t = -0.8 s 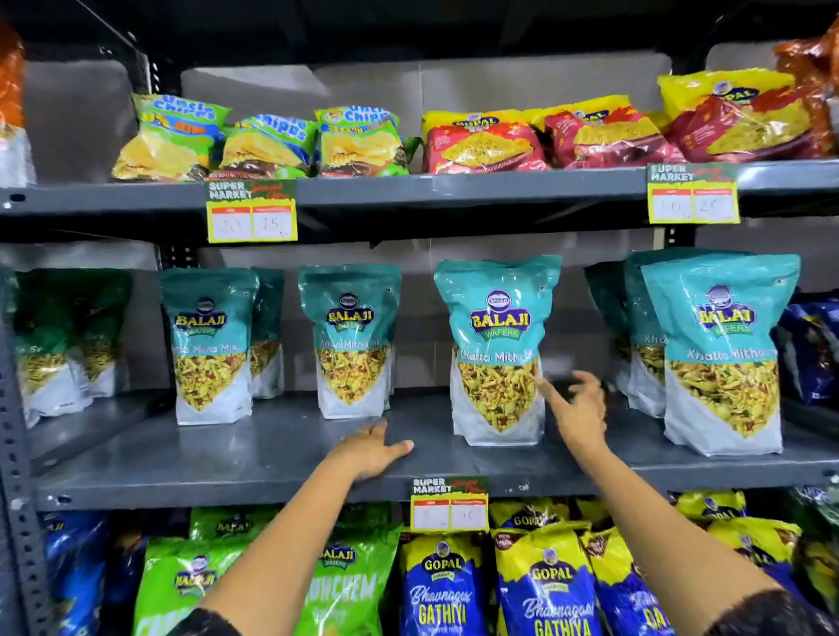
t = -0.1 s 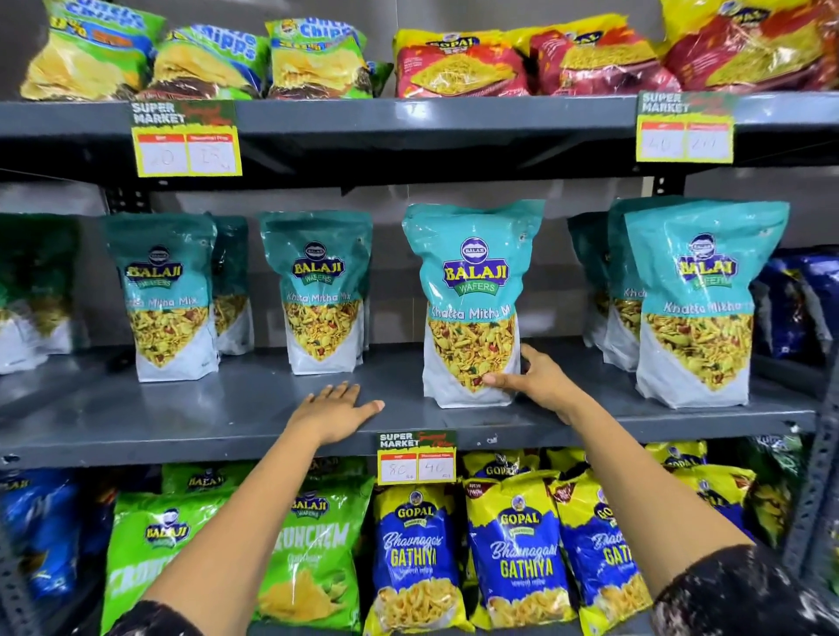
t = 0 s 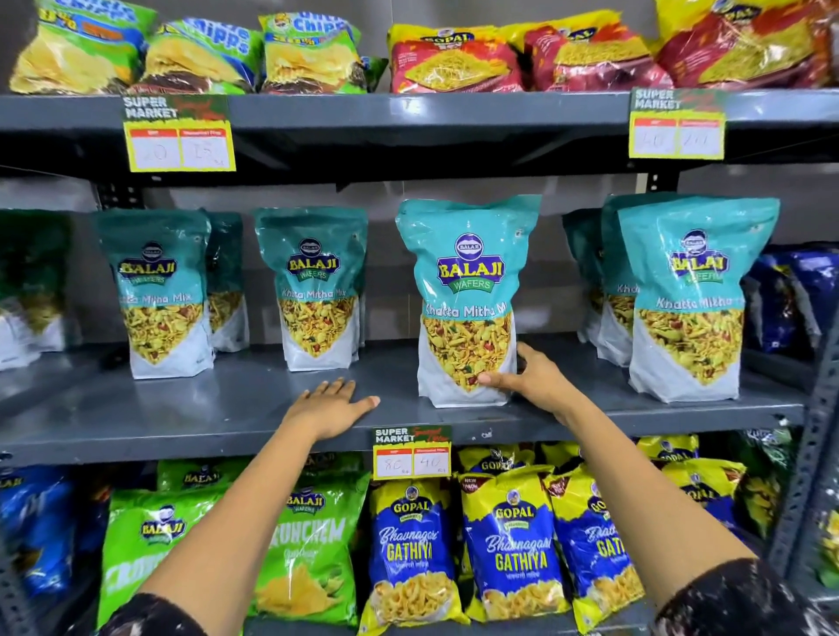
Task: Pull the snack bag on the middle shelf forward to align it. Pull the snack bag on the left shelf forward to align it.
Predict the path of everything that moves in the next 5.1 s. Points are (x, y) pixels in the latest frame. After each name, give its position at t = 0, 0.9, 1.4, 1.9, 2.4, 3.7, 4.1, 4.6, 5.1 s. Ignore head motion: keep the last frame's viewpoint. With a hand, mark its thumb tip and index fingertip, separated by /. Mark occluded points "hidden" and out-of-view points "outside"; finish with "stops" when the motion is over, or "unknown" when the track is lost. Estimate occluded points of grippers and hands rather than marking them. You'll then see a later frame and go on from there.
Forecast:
teal Balaji snack bag: (315, 288) (315, 288) (315, 288) (315, 288) (302, 289) (305, 300) (304, 301) (303, 305) (289, 305)
left hand: (377, 398)/(353, 379) (377, 398)/(353, 379) (377, 399)/(353, 379) (357, 397)/(336, 379) (241, 403)/(230, 384) (213, 404)/(220, 390) (213, 405)/(221, 389) (213, 404)/(221, 389) (140, 406)/(155, 392)
right hand: (476, 377)/(492, 351) (476, 404)/(489, 361) (476, 398)/(486, 359) (486, 366)/(531, 324) (305, 355)/(342, 331) (286, 388)/(340, 351) (311, 396)/(335, 362) (308, 403)/(335, 367) (226, 367)/(246, 349)

